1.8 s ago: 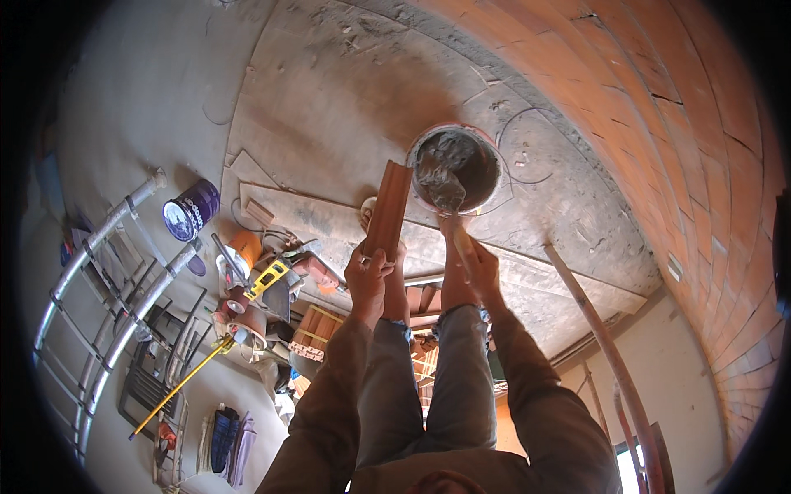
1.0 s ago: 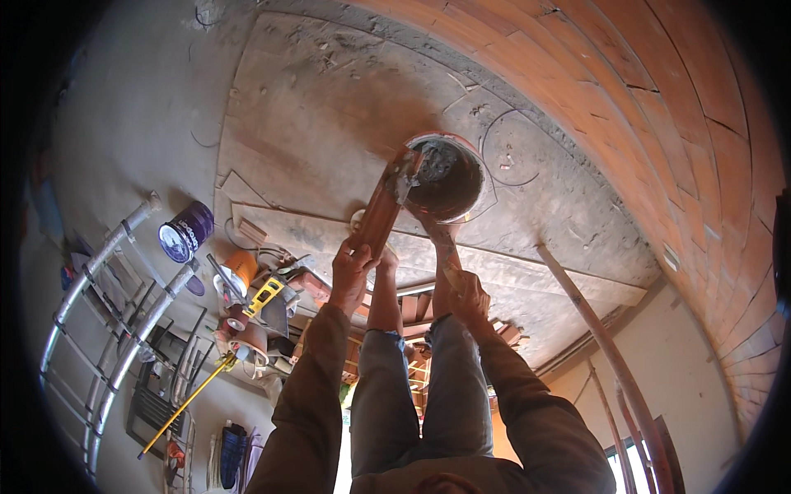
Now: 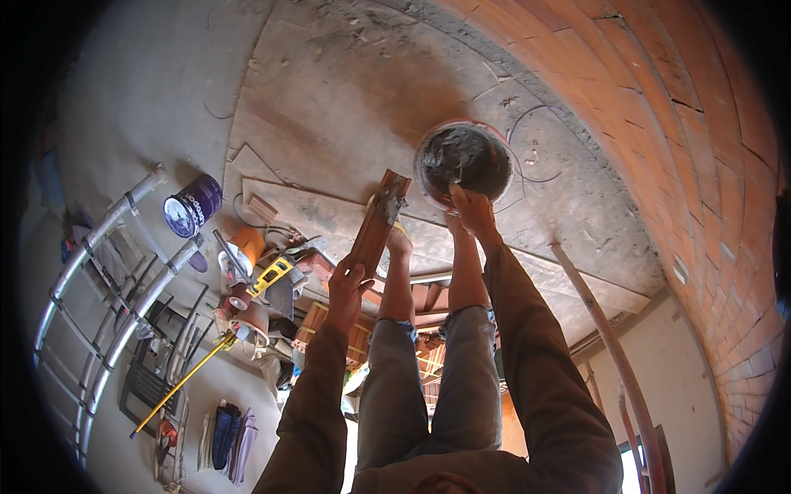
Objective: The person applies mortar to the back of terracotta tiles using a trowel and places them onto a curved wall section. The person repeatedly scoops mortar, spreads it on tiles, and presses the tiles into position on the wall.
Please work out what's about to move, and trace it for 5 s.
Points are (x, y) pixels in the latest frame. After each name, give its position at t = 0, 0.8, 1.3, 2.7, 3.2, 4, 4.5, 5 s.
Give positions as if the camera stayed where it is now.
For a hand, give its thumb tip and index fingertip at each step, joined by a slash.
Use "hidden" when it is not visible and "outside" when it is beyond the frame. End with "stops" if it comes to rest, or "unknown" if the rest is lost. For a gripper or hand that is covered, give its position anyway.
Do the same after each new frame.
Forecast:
terracotta tile: (377, 226) (402, 180) (441, 162) (383, 203) (395, 180) (439, 168) (427, 180) (427, 198)
wooden-handled mortar trowel: (456, 183) (462, 212) (454, 218) (458, 186) (458, 207) (453, 235) (473, 229) (471, 222)
left hand: (360, 263)/(359, 254) (390, 217)/(385, 208) (436, 193)/(427, 180) (365, 243)/(363, 233) (381, 215)/(379, 206) (417, 194)/(418, 188) (396, 213)/(402, 201) (397, 236)/(407, 223)
right hand: (456, 189)/(456, 194) (473, 236)/(465, 237) (439, 264)/(461, 244) (457, 198)/(456, 199) (480, 233)/(469, 236) (453, 274)/(467, 257) (476, 277)/(489, 260) (479, 266)/(490, 249)

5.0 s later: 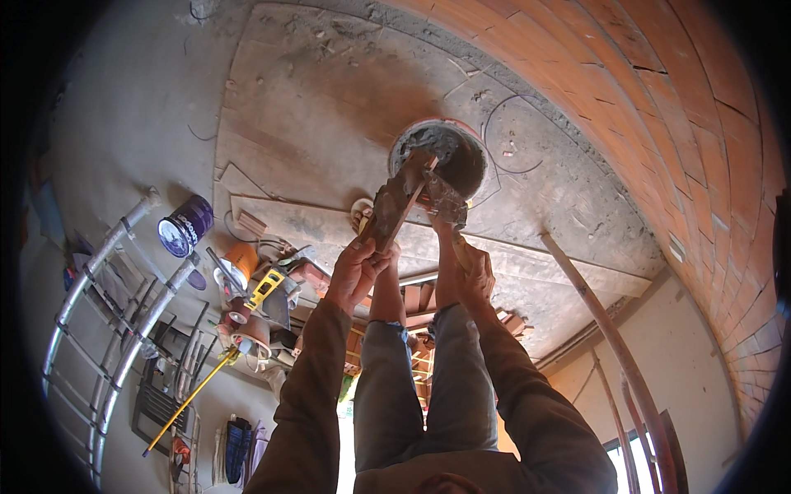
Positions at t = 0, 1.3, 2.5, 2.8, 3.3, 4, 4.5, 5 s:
terracotta tile: (398, 200) (393, 215) (429, 325) hidden hidden hidden hidden hidden
wooden-handled mortar trowel: (451, 220) (439, 220) (471, 244) (471, 244) (471, 244) hidden hidden hidden
left hand: (371, 239)/(381, 227) (372, 245)/(384, 235) (337, 390)/(346, 338) unknown
right hand: (460, 263)/(469, 245) (441, 264)/(451, 248) (568, 275)/(535, 251) unknown

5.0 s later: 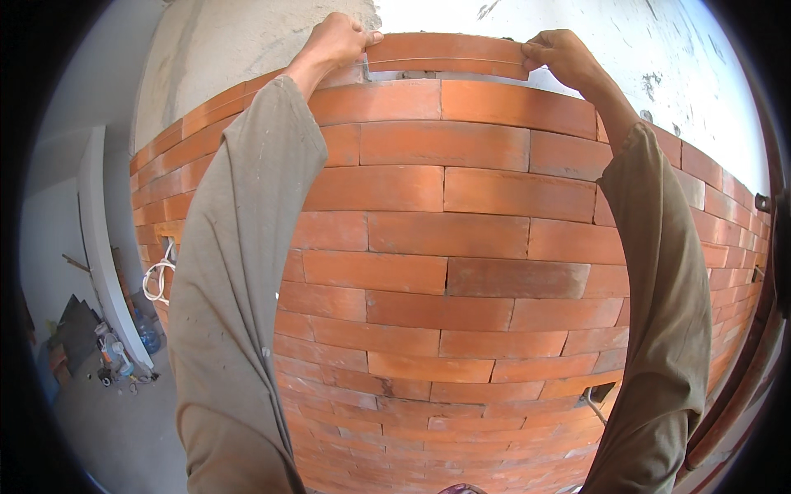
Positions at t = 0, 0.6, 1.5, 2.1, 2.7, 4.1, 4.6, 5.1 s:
terracotta tile: (446, 54) (444, 61) (447, 63) (446, 46) (443, 15) outside outside outside
left hand: (380, 37)/(361, 51) (376, 45)/(361, 57) (372, 48)/(370, 47) (362, 37)/(363, 33) (362, 28)/(354, 23) outside outside outside
right hand: (525, 45)/(529, 52) (516, 49)/(524, 63) (517, 46)/(523, 59) (525, 33)/(525, 36) (536, 13)/(540, 15) outside unknown

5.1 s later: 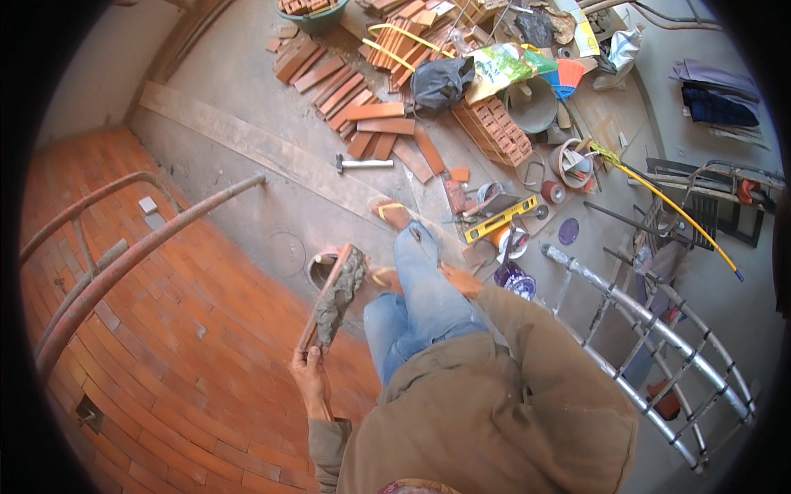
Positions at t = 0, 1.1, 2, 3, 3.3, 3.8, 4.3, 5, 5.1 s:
terracotta tile: (334, 300) (317, 371) (375, 280) (415, 180) (407, 183) (360, 253) (358, 315) (367, 317) (366, 315)
green bucket of cement powder: (531, 106) (531, 106) (531, 106) (526, 98) (567, 120) (457, 181) (378, 205) stops
flat rectangular steel float: (522, 94) (522, 94) (522, 94) (513, 91) (552, 101) (437, 200) (379, 224) (399, 190) (397, 185)
left hand: (313, 347)/(312, 338) (307, 406)/(308, 402) (350, 332)/(349, 324) (398, 189)/(387, 191) (387, 207)/(384, 202) (356, 293)/(350, 284) (365, 349)/(362, 346) stops
right hand: (437, 275)/(438, 264) (441, 326)/(445, 327) (484, 213)/(486, 207) (535, 124)/(535, 126) (574, 151)/(574, 156) (498, 184)/(501, 177) (396, 176)/(397, 164) (404, 198)/(403, 188) (403, 192)/(398, 183)

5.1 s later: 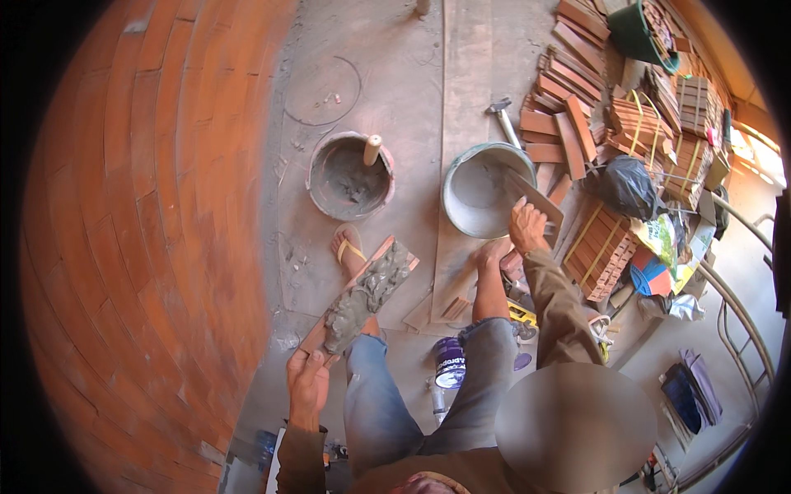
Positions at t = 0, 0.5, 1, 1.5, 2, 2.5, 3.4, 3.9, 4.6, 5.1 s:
terracotta tile: (362, 299) (358, 300) (367, 299) (378, 294) (390, 294) (396, 295) (346, 311) (314, 319) (388, 290) (472, 294)
green bucket of cement powder: (488, 190) (488, 190) (488, 190) (488, 190) (488, 190) (488, 190) (488, 190) (488, 190) (488, 190) (466, 196)
flat rectangular steel float: (533, 205) (528, 194) (515, 198) (511, 199) (503, 196) (494, 195) (423, 211) (368, 214) (494, 215) (483, 220)
left hand: (317, 353)/(321, 333) (314, 353)/(318, 334) (320, 352)/(324, 335) (326, 348)/(330, 329) (343, 343)/(344, 321) (349, 344)/(350, 322) (304, 361)/(310, 342) (282, 368)/(286, 343) (335, 343)/(337, 316) (455, 352)/(429, 315)
right hand: (518, 213)/(525, 201) (513, 204)/(515, 201) (503, 206)/(507, 208) (503, 204)/(506, 208) (495, 206)/(497, 204) (501, 215)/(503, 204) (432, 237)/(436, 218) (374, 192)/(376, 197) (488, 229)/(496, 223) (499, 198)/(505, 193)

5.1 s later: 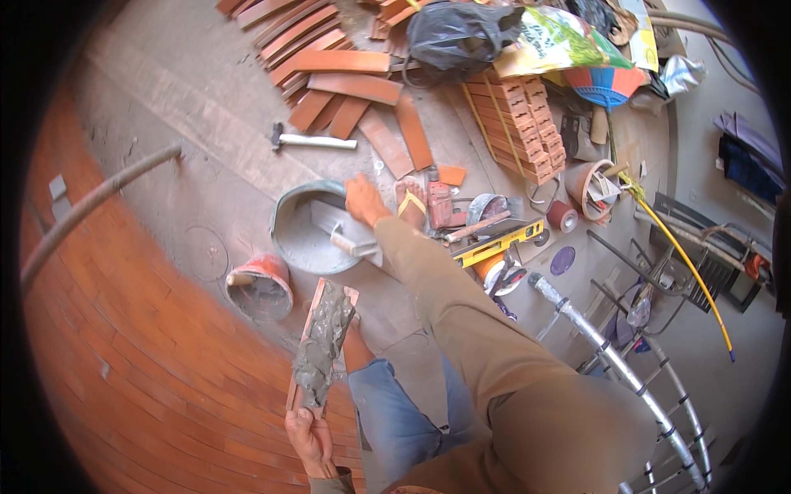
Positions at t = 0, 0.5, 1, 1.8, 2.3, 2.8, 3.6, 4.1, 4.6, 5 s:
terracotta tile: (321, 346) (357, 310) (399, 239) (389, 241) (319, 328) (299, 397) (292, 360) (280, 333) (279, 339) (295, 368)
wooden-handled mortar trowel: (241, 280) (241, 280) (241, 280) (241, 280) (241, 280) (252, 291) (256, 315) (266, 310) (266, 306) (250, 289)
green bucket of cement powder: (320, 227) (453, 196) (596, 126) (577, 116) (577, 116) hidden hidden hidden hidden hidden
flat rectangular steel float: (345, 233) (465, 234) (597, 144) (570, 109) hidden hidden hidden hidden hidden hidden
left hand: (305, 412)/(297, 385) (326, 424)/(308, 373) (358, 326)/(347, 293) (355, 318)/(360, 310) (311, 399)/(313, 397) (315, 427)/(312, 411) (311, 388)/(309, 376) (297, 362)/(300, 351) (298, 369)/(300, 358) (310, 399)/(310, 381)
right hand: (345, 199)/(349, 187) (513, 223)/(514, 218) (596, 170)/(594, 171) (563, 139)/(566, 132) (337, 254)/(337, 238) (254, 283)/(253, 269) (276, 310)/(271, 300) (297, 327)/(303, 316) (288, 313)/(284, 296) (265, 282)/(261, 275)

